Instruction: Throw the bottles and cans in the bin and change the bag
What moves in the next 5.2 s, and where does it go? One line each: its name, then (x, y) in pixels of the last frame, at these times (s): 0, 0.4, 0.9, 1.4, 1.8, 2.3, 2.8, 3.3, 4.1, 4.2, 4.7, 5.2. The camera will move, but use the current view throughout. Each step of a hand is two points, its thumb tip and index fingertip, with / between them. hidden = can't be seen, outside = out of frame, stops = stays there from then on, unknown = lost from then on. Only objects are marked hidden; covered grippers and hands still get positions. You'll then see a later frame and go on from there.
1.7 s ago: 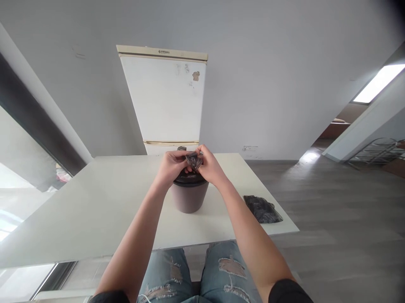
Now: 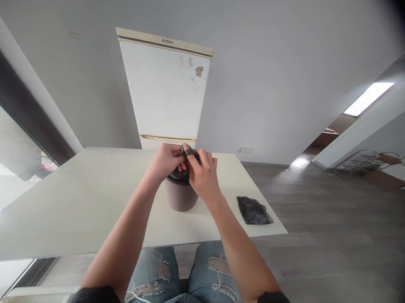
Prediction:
mauve plastic waste bin: (182, 191) (182, 191) (182, 191) (182, 191) (182, 191) (185, 189) (188, 182) stops
filled black trash bag: (182, 168) (185, 169) (183, 166) (185, 169) (177, 168) (197, 144) (323, 208) (344, 238) (247, 205) (242, 203) (247, 210) (247, 210)
empty black trash bag: (254, 210) (254, 210) (254, 210) (254, 210) (254, 210) (254, 210) (254, 210) (251, 211) (202, 233) (204, 233) (218, 239) (222, 257)
left hand: (190, 159)/(190, 160) (193, 160)/(193, 155) (171, 149)/(170, 149) (168, 152)/(171, 152) (169, 155)/(169, 147) (161, 177)/(159, 166) (222, 208)/(226, 209) (242, 219)/(244, 215) (181, 228)/(183, 220) (180, 227)/(184, 217) (192, 229)/(195, 227) (179, 241)/(185, 236)
right hand: (195, 164)/(186, 152) (197, 161)/(195, 166) (204, 164)/(206, 173) (205, 166)/(206, 170) (187, 170)/(180, 171) (228, 123)/(223, 122) (364, 213)/(375, 208) (396, 251)/outside unknown

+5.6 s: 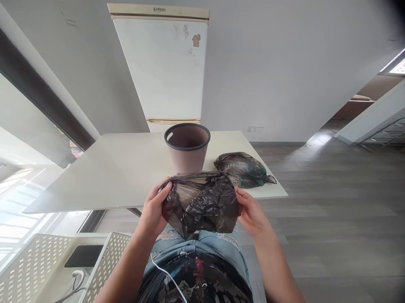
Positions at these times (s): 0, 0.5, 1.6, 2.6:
empty black trash bag: (200, 203) (205, 208) (195, 206) (183, 207)
left hand: (172, 183)/(173, 183) (172, 180)/(176, 184) (126, 165)/(128, 171) (172, 170)/(173, 179)
right hand: (235, 191)/(230, 188) (241, 190)/(246, 177) (260, 195)/(263, 195) (202, 194)/(201, 195)

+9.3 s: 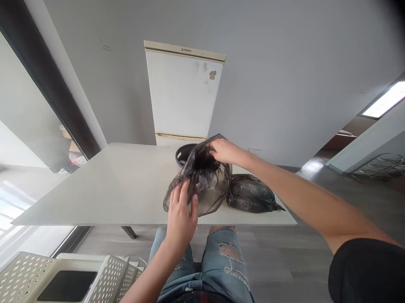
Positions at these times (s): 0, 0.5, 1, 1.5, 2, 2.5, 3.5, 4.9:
mauve plastic waste bin: (190, 162) (190, 162) (190, 162) (190, 162) (190, 162) (196, 171) (239, 154) (242, 154)
filled black trash bag: (251, 194) (251, 194) (251, 194) (251, 194) (251, 194) (251, 194) (251, 194) (168, 166)
empty black trash bag: (200, 177) (196, 166) (197, 170) (197, 170) (197, 169) (194, 169) (239, 149) (244, 151)
left hand: (194, 197)/(191, 181) (171, 159)/(175, 157) (173, 169)/(178, 178) (180, 185)/(178, 178) (167, 175)/(171, 168) (166, 183)/(165, 178) (163, 185)/(160, 178) (149, 182)/(148, 178)
right hand: (208, 152)/(205, 152) (200, 139)/(198, 142) (205, 155)/(205, 159) (218, 166)/(217, 171) (224, 166)/(224, 161) (202, 176)/(197, 169) (245, 153)/(248, 141) (187, 178)/(186, 177)

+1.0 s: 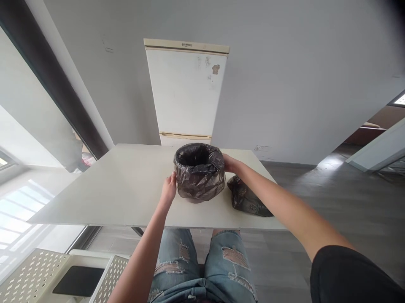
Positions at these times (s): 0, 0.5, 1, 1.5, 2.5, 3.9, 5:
mauve plastic waste bin: (199, 175) (199, 175) (199, 175) (196, 173) (245, 153) (249, 153) (249, 153)
filled black trash bag: (248, 198) (248, 198) (248, 198) (248, 198) (248, 198) (166, 169) (182, 169)
empty black trash bag: (199, 171) (200, 171) (200, 170) (196, 170) (245, 147) (250, 150) (250, 150)
left hand: (175, 170)/(180, 179) (182, 187)/(180, 179) (169, 176)/(173, 169) (169, 184)/(168, 179) (167, 185)/(164, 179) (152, 183)/(151, 178) (151, 184)/(154, 180)
right hand: (208, 155)/(208, 159) (222, 167)/(220, 172) (228, 166)/(228, 162) (204, 179)/(198, 171) (251, 153)/(255, 139) (190, 179)/(190, 178) (188, 167)/(189, 172)

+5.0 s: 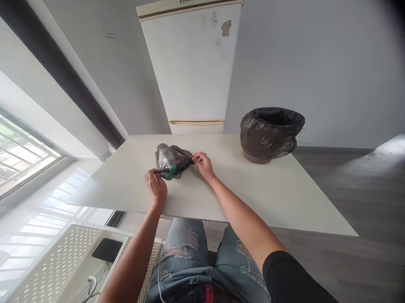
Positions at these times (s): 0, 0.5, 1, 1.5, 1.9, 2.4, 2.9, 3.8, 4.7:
filled black trash bag: (173, 161) (179, 160) (178, 159) (176, 160) (176, 162) (177, 162) (171, 164) (183, 161) (185, 162)
left hand: (156, 175)/(159, 170) (168, 172)/(172, 172) (169, 174)/(172, 173) (161, 175)/(163, 172) (151, 174)/(154, 173) (150, 175)/(151, 173) (138, 175)/(142, 176) (164, 170)/(167, 167) (173, 175)/(175, 174)
right hand: (193, 157)/(195, 161) (197, 154)/(198, 158) (192, 161)/(194, 154) (189, 168)/(185, 153) (194, 162)/(195, 150) (192, 166)/(186, 153) (193, 158)/(194, 168) (183, 174)/(181, 160) (221, 147)/(216, 150)

